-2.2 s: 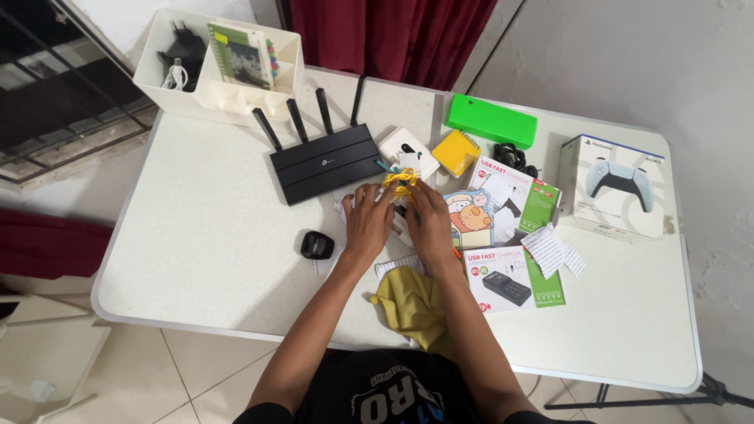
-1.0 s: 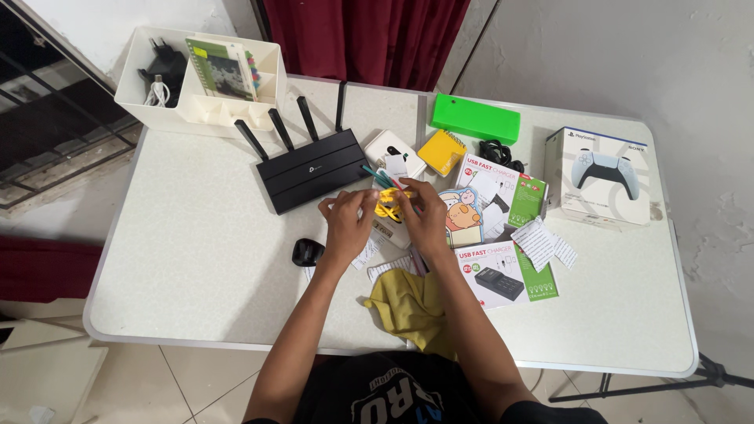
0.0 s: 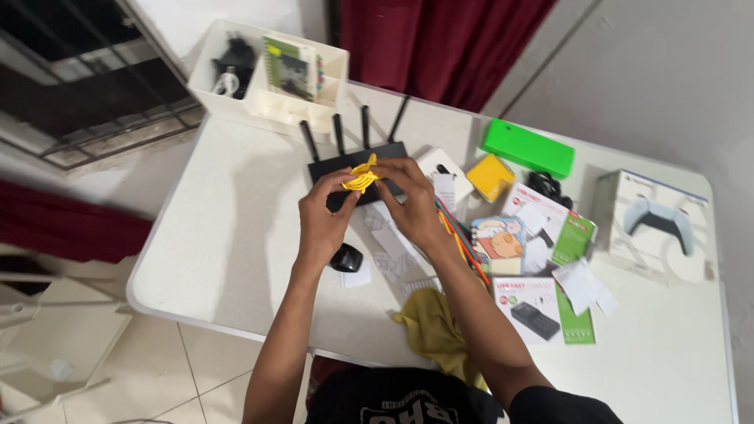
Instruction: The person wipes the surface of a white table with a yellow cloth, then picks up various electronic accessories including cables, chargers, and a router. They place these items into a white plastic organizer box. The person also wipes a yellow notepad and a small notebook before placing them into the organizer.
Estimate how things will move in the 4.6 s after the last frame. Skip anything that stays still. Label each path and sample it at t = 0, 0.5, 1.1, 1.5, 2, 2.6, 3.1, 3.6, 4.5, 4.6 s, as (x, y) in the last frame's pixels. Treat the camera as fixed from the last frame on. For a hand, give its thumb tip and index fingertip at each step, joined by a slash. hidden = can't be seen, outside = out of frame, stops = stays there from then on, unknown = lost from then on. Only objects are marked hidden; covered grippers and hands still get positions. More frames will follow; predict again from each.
coiled yellow cable: (360, 178) (256, 127) (210, 86) (207, 84) (219, 90) (209, 91) stops
left hand: (358, 195)/(353, 179) (254, 154)/(240, 135) (202, 106)/(189, 89) (206, 111)/(196, 93) (212, 115)/(192, 88) (247, 106)/(239, 94) (364, 173)/(360, 159) (448, 235)/(444, 223) (468, 255)/(473, 232) (469, 250)/(474, 232)
right hand: (378, 187)/(374, 167) (268, 137)/(251, 123) (222, 89)/(209, 82) (218, 84)/(207, 78) (234, 85)/(214, 81) (269, 90)/(248, 80) (382, 171)/(365, 153) (457, 238)/(451, 220) (482, 256)/(482, 231) (483, 256)/(482, 232)

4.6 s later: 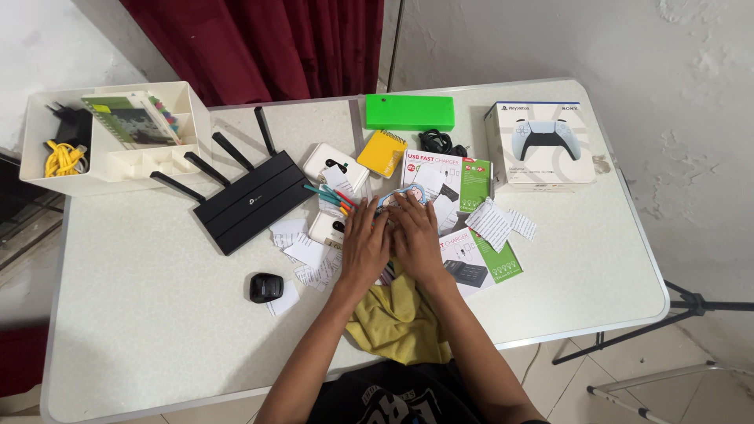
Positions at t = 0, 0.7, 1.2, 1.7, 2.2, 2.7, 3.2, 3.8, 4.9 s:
coiled black power cable: (439, 143) (439, 143) (439, 146) (438, 124) (332, 140) (207, 166) (126, 189) (41, 151) (56, 126)
left hand: (387, 228)/(385, 209) (429, 164)/(422, 154) (444, 151)/(428, 137) (438, 137)/(431, 116) (323, 166)/(322, 133) (201, 194)/(182, 170) (113, 218)/(88, 202) (34, 189)/outside (79, 193)/(47, 167)
right hand: (400, 230)/(390, 208) (454, 160)/(457, 147) (452, 152)/(459, 147) (444, 146)/(455, 121) (354, 157)/(354, 129) (234, 176)/(231, 150) (148, 184)/(147, 164) (47, 163)/(33, 141) (40, 150)/(34, 142)

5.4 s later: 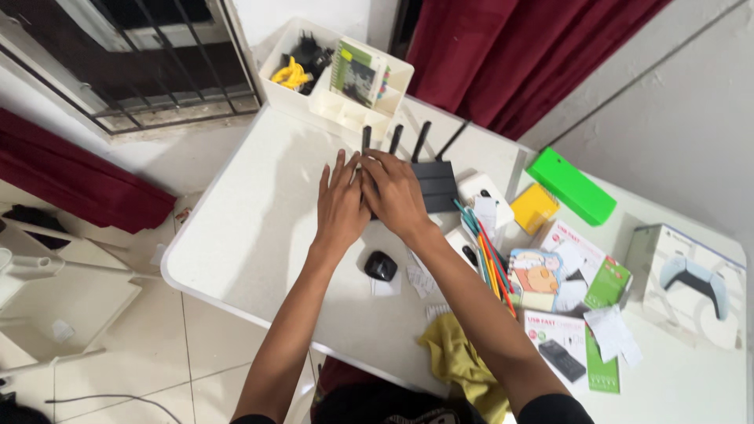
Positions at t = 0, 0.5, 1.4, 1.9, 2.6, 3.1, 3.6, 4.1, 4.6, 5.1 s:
small cartoon spiral notebook: (536, 278) (536, 278) (536, 278) (536, 278) (536, 278) (536, 278) (569, 262) (491, 259) (433, 288) (437, 298)
yellow cloth: (463, 360) (463, 360) (463, 360) (463, 360) (483, 364) (512, 372) (512, 372) (501, 350) (501, 344) (509, 345)
left hand: (364, 189)/(363, 163) (431, 276)/(434, 255) (450, 310)/(454, 291) (447, 304)/(449, 287) (478, 294)/(480, 278) (535, 270)/(522, 250) (550, 271)/(543, 250) (476, 261)/(461, 238) (418, 287)/(405, 263) (428, 301)/(425, 281)
right hand: (364, 176)/(362, 156) (441, 270)/(443, 252) (471, 323)/(482, 311) (471, 318)/(478, 308) (506, 327)/(509, 319) (571, 295)/(591, 290) (569, 287)/(591, 281) (491, 343)/(523, 318) (467, 345)/(474, 335) (470, 333)/(473, 317)

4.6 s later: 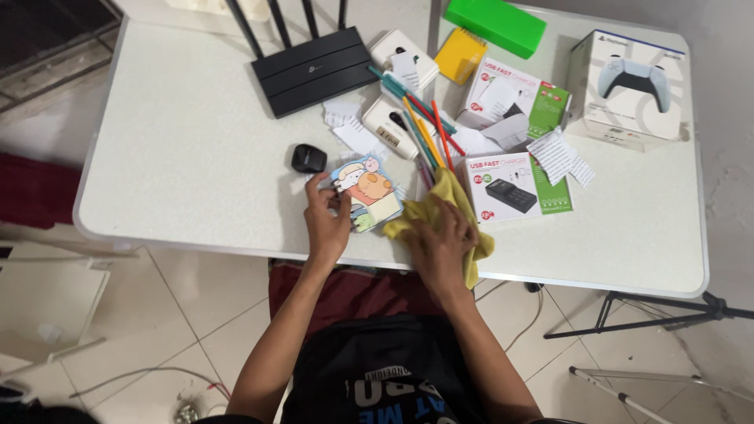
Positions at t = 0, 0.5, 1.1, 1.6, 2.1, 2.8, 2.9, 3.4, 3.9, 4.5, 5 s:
small cartoon spiral notebook: (366, 192) (374, 201) (366, 202) (372, 203) (371, 204) (376, 202) (377, 202) (373, 204) (372, 205) (377, 200) (379, 203)
yellow cloth: (442, 227) (445, 224) (435, 213) (430, 215) (429, 211) (431, 221) (433, 222) (439, 221) (427, 219) (437, 225) (444, 230)
left hand: (348, 193)/(328, 172) (362, 206)/(354, 186) (365, 220)/(364, 201) (372, 237)/(354, 196) (378, 243)/(356, 197) (375, 243)/(353, 199) (376, 244)/(354, 199) (379, 244)/(355, 202) (374, 243)/(349, 190) (373, 241)/(358, 195) (374, 222)/(347, 207)
right hand: (407, 236)/(413, 225) (406, 223)/(405, 206) (379, 209)/(378, 179) (386, 233)/(367, 208) (380, 218)/(364, 192) (386, 242)/(366, 222) (390, 244)/(371, 225) (394, 218)/(389, 191) (373, 228)/(360, 198) (400, 238)/(382, 218) (426, 223)/(413, 205)

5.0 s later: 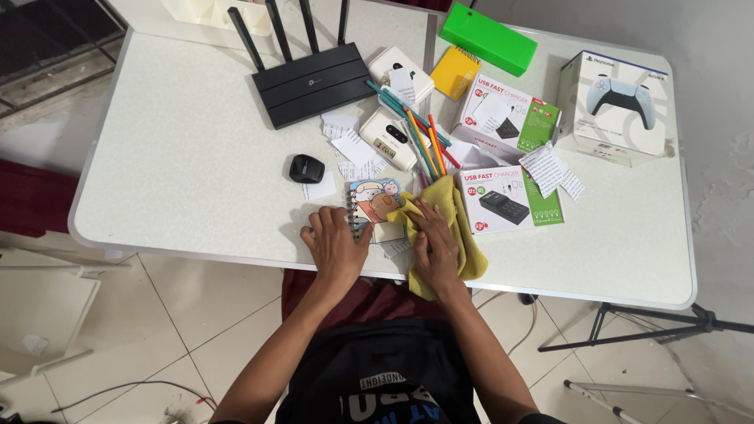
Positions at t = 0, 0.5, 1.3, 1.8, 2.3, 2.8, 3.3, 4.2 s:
small cartoon spiral notebook: (376, 210) (376, 213) (383, 192) (379, 204) (374, 201) (363, 201) (356, 203) (368, 202)
yellow cloth: (441, 236) (446, 236) (445, 238) (448, 235) (437, 231) (429, 226) (420, 223) (436, 230)
left hand: (371, 228)/(345, 213) (364, 225)/(341, 208) (371, 211)/(366, 195) (366, 234)/(382, 224) (363, 240)/(375, 226) (373, 242)/(371, 231) (371, 245)/(367, 237) (368, 240)/(376, 228)
right hand: (423, 228)/(410, 211) (426, 229)/(416, 213) (432, 228)/(423, 214) (447, 226)/(439, 207) (398, 237)/(388, 220) (377, 221)/(375, 195) (369, 222)/(358, 193) (396, 218)/(391, 194)

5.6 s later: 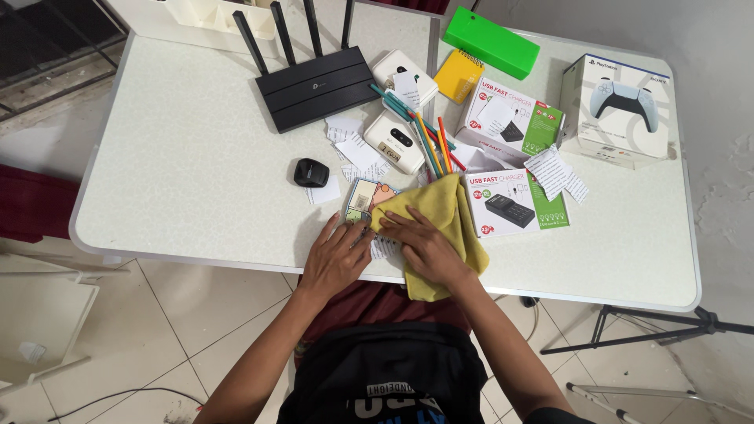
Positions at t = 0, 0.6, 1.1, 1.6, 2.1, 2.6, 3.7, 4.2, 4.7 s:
small cartoon spiral notebook: (370, 203) (366, 204) (360, 204) (374, 203) (367, 209) (353, 218) (371, 205) (381, 211) (352, 177)
yellow cloth: (436, 233) (429, 230) (423, 231) (438, 240) (431, 237) (421, 230) (437, 237) (435, 239) (427, 242)
left hand: (366, 247)/(370, 233) (365, 243)/(370, 232) (354, 242)/(367, 233) (355, 241)/(369, 229) (359, 244)/(373, 234) (356, 242)/(363, 238) (375, 248)/(379, 226) (372, 238)/(381, 224) (347, 198)/(345, 181)
right hand: (408, 246)/(381, 232) (386, 226)/(377, 196) (379, 238)/(363, 217) (398, 247)/(385, 227) (379, 230)/(380, 200) (371, 239)/(357, 213) (400, 223)/(396, 199) (417, 217)/(402, 197) (406, 192)/(410, 162)

